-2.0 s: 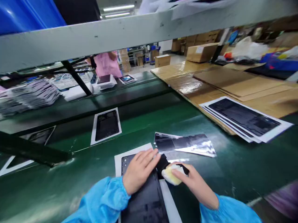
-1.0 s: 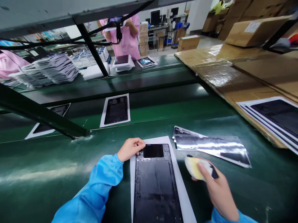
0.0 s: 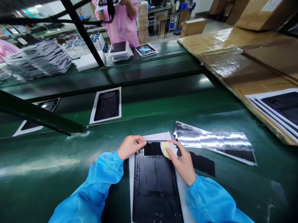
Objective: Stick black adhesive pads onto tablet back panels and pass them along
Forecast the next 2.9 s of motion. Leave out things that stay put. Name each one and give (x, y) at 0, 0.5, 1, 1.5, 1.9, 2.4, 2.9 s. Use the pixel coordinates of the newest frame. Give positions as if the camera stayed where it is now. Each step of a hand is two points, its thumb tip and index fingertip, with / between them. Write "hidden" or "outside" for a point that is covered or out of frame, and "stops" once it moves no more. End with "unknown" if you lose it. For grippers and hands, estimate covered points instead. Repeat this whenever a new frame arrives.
left hand: (145, 143)/(145, 145) (145, 143)/(145, 146) (145, 143)/(145, 145) (146, 145)/(145, 145) (145, 146)/(145, 145) (145, 145)/(145, 140) (141, 153)/(148, 147)

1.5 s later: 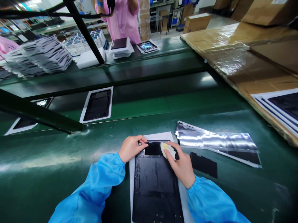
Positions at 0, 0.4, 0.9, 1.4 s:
left hand: (147, 145)/(146, 144) (146, 145)/(146, 144) (145, 145)/(145, 140) (141, 153)/(149, 147)

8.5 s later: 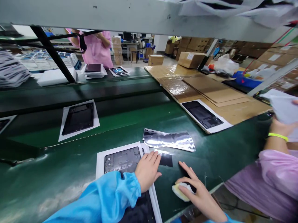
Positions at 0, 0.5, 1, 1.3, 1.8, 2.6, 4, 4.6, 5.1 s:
yellow-white wiping pad: (182, 191) (167, 198) (171, 193) (181, 187) (143, 184) (143, 149) (137, 156) stops
black adhesive pad: (165, 159) (175, 166) (156, 147) (143, 183) (124, 178) (124, 156) (123, 158) stops
left hand: (162, 173)/(161, 157) (169, 177)/(169, 160) (156, 154)/(160, 155) (137, 173)/(143, 168) (122, 178)/(127, 168) (115, 154)/(118, 152) (117, 155)/(120, 155) stops
right hand: (177, 185)/(175, 186) (162, 196)/(159, 193) (166, 186)/(165, 188) (175, 178)/(170, 181) (140, 181)/(135, 187) (140, 146)/(141, 146) (135, 154)/(135, 150) stops

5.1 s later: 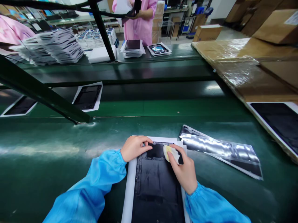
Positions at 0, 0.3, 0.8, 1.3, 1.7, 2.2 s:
left hand: (150, 146)/(152, 144) (150, 147)/(151, 144) (149, 147)/(151, 144) (149, 150)/(151, 145) (144, 161)/(152, 156) (144, 161)/(152, 156)
right hand: (170, 152)/(169, 147) (170, 152)/(169, 148) (170, 152)/(169, 148) (170, 152)/(169, 148) (163, 150)/(162, 145) (169, 153)/(168, 148)

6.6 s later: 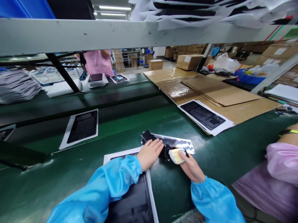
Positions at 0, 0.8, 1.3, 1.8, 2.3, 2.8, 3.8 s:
yellow-white wiping pad: (177, 155) (189, 156) (153, 157) (141, 159) stops
black adhesive pad: (167, 152) (129, 156) (129, 162) stops
strip of black adhesive pads: (150, 138) (161, 134) stops
left hand: (158, 152)/(164, 146) (118, 153)/(119, 156) (121, 159)/(121, 160) stops
right hand: (178, 150)/(174, 148) (186, 150)/(184, 152) (149, 154)/(152, 156) (140, 157)/(140, 153) stops

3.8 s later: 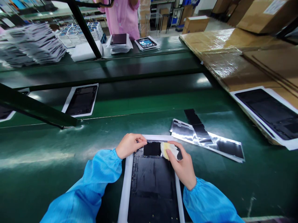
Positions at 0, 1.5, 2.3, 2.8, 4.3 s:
yellow-white wiping pad: (169, 151) (168, 152) (168, 152) (168, 151) (161, 150)
left hand: (146, 143)/(146, 145) (145, 145)/(145, 143) (146, 147)/(144, 145) (140, 153)/(148, 148) (141, 164)/(147, 155)

